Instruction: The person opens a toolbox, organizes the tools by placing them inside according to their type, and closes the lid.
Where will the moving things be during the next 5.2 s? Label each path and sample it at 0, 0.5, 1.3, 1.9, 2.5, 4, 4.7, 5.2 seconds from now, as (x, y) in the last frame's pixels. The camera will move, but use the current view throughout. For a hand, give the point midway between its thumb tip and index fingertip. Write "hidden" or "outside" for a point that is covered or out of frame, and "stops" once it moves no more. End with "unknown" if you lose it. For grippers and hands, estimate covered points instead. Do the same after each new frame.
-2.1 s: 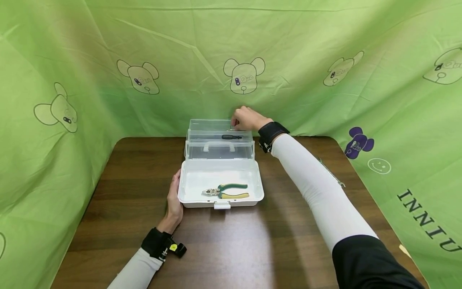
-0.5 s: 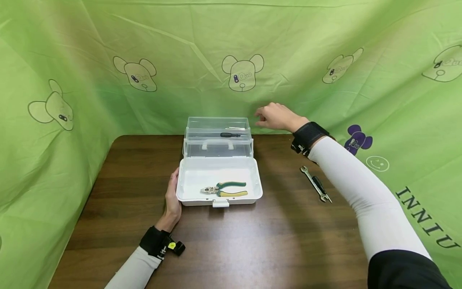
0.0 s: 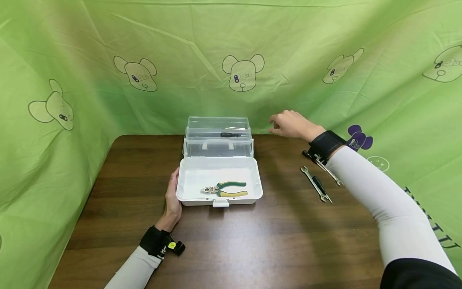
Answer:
right hand: (275, 128) (290, 141) (307, 160) (315, 177) (316, 181) (315, 181) (319, 179) (319, 180)

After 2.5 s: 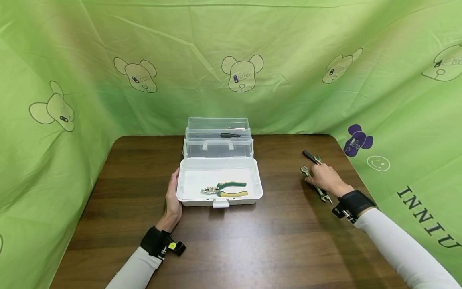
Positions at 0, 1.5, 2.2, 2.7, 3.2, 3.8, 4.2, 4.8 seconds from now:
silver open-end wrench: (314, 184) (312, 184) (312, 183) (309, 182) (306, 174) (296, 163) (287, 158) (263, 151)
right hand: (316, 180) (315, 181) (319, 179) (319, 180) (314, 175) (301, 166) (295, 160) (273, 150)

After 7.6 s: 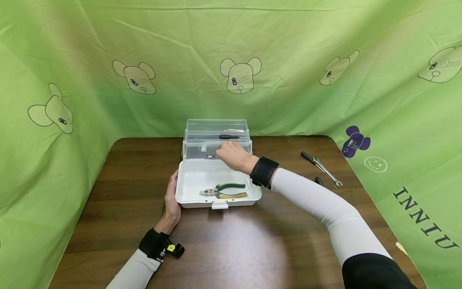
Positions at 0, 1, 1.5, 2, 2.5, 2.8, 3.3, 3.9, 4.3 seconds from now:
right hand: (226, 157) (228, 158) (231, 158) (246, 154) (266, 152) (279, 152) (300, 157) (320, 172) (327, 178)

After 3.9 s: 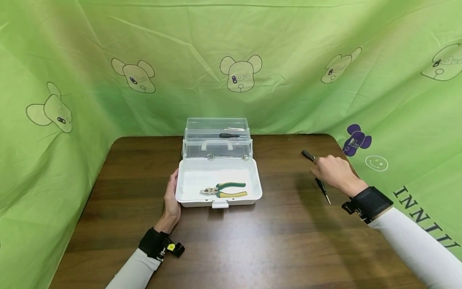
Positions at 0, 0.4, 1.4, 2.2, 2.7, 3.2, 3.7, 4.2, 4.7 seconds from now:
short black-handled screwdriver: (323, 189) (323, 189) (323, 191) (320, 188) (317, 187) (317, 187) (315, 184) (307, 176) (296, 163)
right hand: (321, 171) (328, 178) (329, 188) (327, 186) (324, 184) (323, 183) (320, 181) (311, 174) (297, 161)

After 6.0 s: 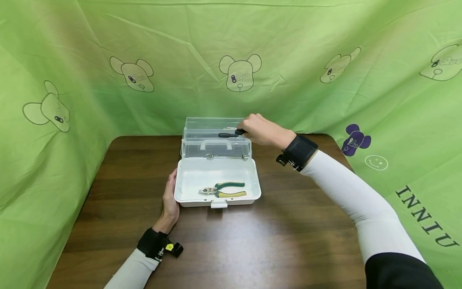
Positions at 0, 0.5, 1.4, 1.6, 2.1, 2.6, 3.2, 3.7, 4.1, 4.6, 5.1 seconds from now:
short black-handled screwdriver: (246, 133) (234, 128) (229, 132) stops
right hand: (249, 134) (238, 129) (229, 136) (229, 136) (229, 136) (230, 136) (236, 133) (255, 129) (271, 128) (293, 132) (306, 138)

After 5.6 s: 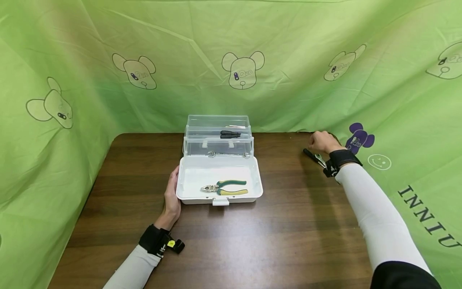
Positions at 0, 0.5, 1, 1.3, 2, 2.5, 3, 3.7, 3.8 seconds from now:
black-handled screwdriver: (313, 157) (313, 157) (311, 157) (311, 157) (310, 157) (309, 156) (304, 148) (284, 133) (281, 130)
right hand: (320, 147) (317, 153) (315, 155) (314, 155) (313, 155) (313, 155) (307, 150) (285, 134) (280, 130)

